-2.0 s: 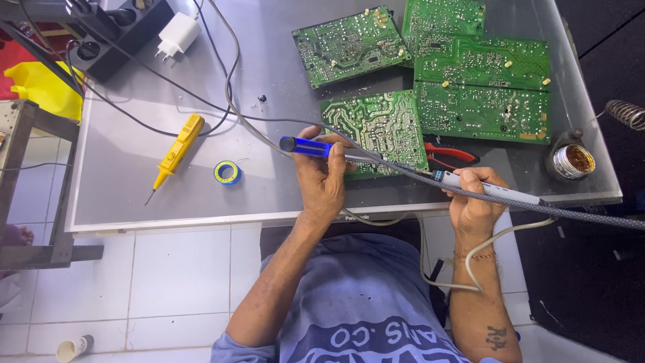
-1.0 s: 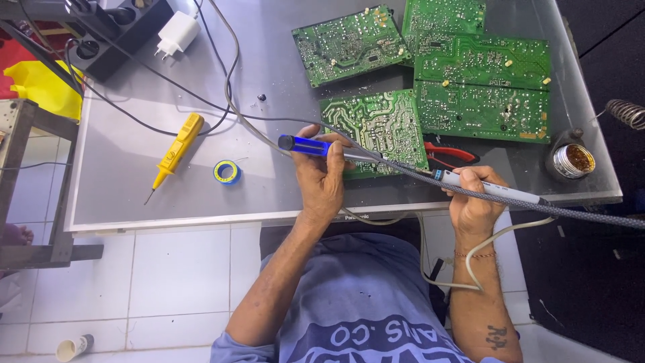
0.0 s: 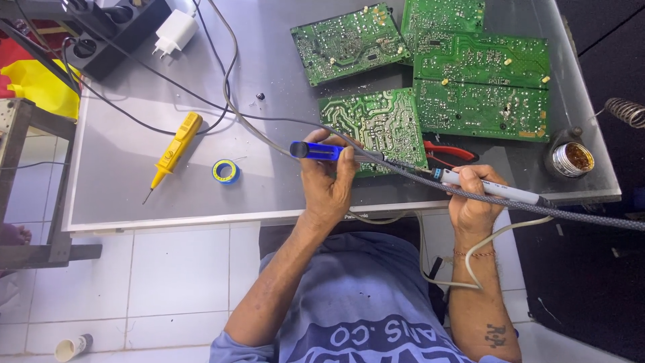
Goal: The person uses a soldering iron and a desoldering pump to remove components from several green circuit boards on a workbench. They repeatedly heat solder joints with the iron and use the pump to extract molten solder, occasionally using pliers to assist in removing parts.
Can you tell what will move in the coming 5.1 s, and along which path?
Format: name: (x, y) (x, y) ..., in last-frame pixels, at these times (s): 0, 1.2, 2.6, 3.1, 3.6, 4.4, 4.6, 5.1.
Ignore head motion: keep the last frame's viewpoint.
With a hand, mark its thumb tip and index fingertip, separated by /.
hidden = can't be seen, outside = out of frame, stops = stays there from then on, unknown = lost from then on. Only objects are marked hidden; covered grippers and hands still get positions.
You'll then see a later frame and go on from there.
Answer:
blue and silver desoldering pump: (335, 153) (320, 160) (251, 179) (255, 166) (311, 149) (325, 141) stops
left hand: (350, 153)/(329, 132) (323, 160)/(306, 146) (196, 174)/(260, 192) (234, 157)/(247, 131) (321, 148)/(305, 137) (341, 141)/(321, 128) (341, 143)/(322, 130) (345, 144)/(326, 131)
right hand: (466, 170)/(462, 174) (469, 170)/(465, 173) (468, 178)/(463, 179) (467, 175)/(466, 179) (468, 175)/(466, 177) (452, 174)/(459, 175) (450, 176)/(457, 176) (464, 168)/(467, 169)

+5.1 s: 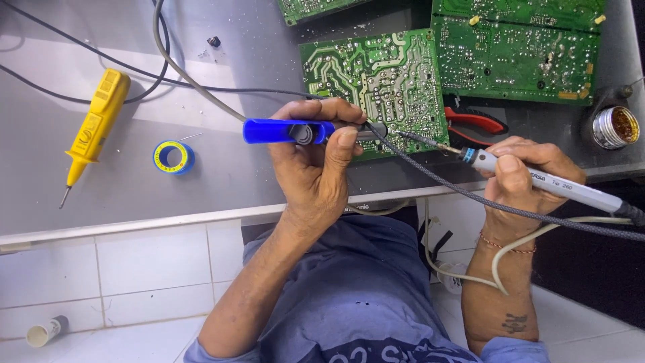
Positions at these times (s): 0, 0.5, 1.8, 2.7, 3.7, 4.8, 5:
blue and silver desoldering pump: (321, 132) (322, 137) (314, 142) (372, 134) (303, 87) (223, 129) (224, 153)
gray soldering iron: (516, 172) (504, 195) (536, 179) (521, 177) (521, 141) (513, 167) (500, 167)
left hand: (346, 134)/(314, 111) (348, 138)/(317, 120) (328, 138)/(298, 119) (396, 137)/(373, 113) (331, 84)/(300, 60) (236, 115)/(212, 103) (227, 143)/(208, 133)
right hand: (503, 156)/(503, 155) (469, 190)/(483, 178) (528, 171)/(527, 172) (515, 164)/(516, 169) (512, 130)/(511, 138) (510, 161)/(512, 154) (489, 164)/(497, 154)

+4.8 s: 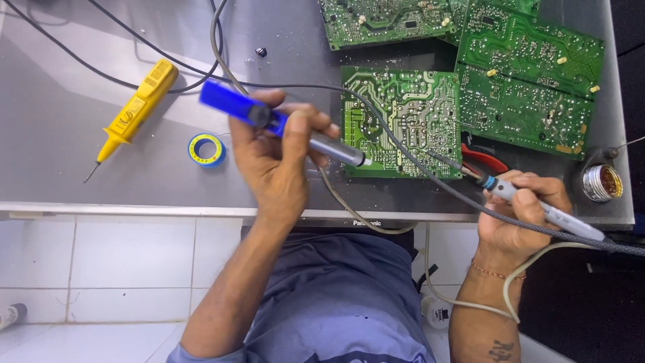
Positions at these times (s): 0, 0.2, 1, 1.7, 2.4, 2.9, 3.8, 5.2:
blue and silver desoldering pump: (284, 125) (274, 148) (325, 56) (309, 57) outside (390, 220) (324, 32) (330, 35)
gray soldering iron: (520, 201) (510, 199) (509, 93) (501, 92) (522, 83) (525, 82) (510, 87) (500, 93)
left hand: (298, 114)/(280, 100) (279, 138)/(262, 127) (354, 52)/(333, 32) (330, 51)/(312, 33) outside (427, 232)/(464, 163) (341, 10)/(322, 2) (347, 18)/(327, 5)
right hand: (519, 195)/(520, 190) (501, 195)/(508, 187) (501, 81)/(500, 79) (491, 80)/(489, 83) (515, 69)/(512, 75) (513, 66)/(511, 73) (503, 70)/(500, 76) (479, 86)/(481, 80)

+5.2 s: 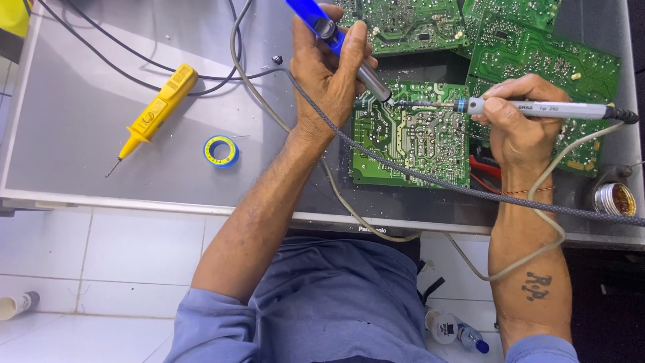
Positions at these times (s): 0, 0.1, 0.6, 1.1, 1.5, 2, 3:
gray soldering iron: (508, 107) (509, 107) (509, 106) (507, 106) (508, 106) (506, 105) (542, 95)
right hand: (488, 99)/(490, 93) (488, 99)/(490, 94) (492, 94)/(492, 92) (489, 92)/(489, 95) (491, 92)/(491, 95) (488, 92)/(488, 95) (535, 82)/(535, 90)

